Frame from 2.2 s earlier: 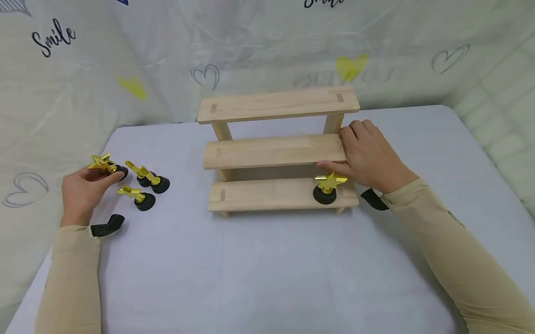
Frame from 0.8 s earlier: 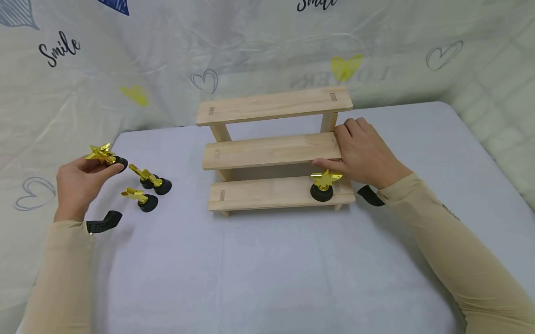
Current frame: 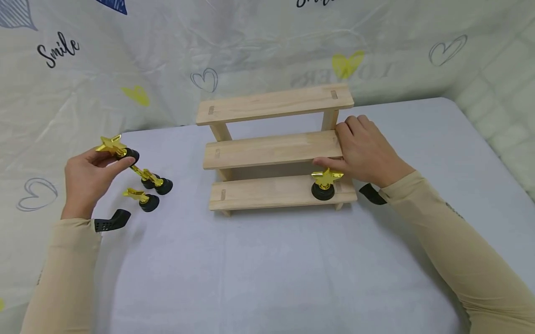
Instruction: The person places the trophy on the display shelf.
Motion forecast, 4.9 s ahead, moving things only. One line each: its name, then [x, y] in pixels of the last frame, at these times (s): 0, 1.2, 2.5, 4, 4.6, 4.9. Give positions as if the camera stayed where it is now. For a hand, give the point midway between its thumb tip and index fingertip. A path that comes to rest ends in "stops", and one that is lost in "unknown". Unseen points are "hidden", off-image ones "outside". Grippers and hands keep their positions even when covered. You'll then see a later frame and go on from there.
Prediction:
gold star trophy with black base: [120, 151] [153, 150] [180, 165] [218, 190] [229, 190] [232, 190]
left hand: [132, 157] [165, 157] [192, 170] [229, 194] [239, 194] [241, 194]

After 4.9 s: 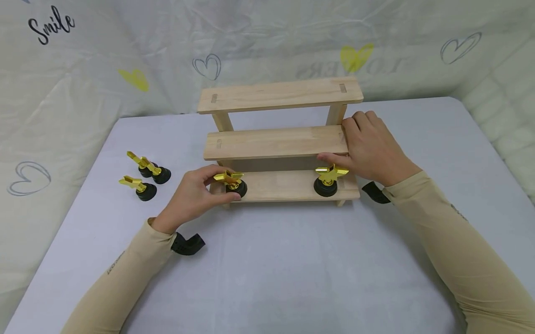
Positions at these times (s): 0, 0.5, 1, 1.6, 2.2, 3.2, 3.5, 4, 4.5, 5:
left hand: [242, 188] [242, 186] [241, 184] [239, 183] [240, 182] [240, 182] [239, 182] [222, 178] [188, 166] [162, 159]

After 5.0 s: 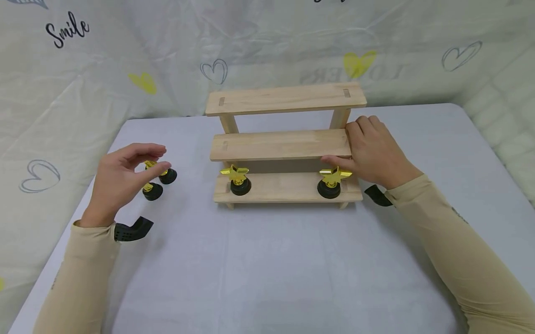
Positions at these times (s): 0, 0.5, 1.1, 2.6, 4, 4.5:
left hand: [170, 159] [140, 148] [126, 147] [150, 164] [157, 169] unknown

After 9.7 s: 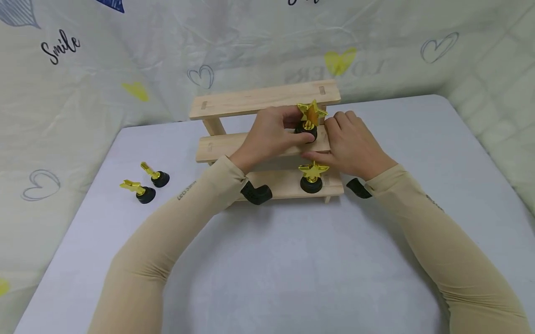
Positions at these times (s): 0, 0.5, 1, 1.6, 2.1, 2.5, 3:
left hand: [321, 128] [322, 133] [321, 134] [322, 134] [320, 132] [307, 125] unknown

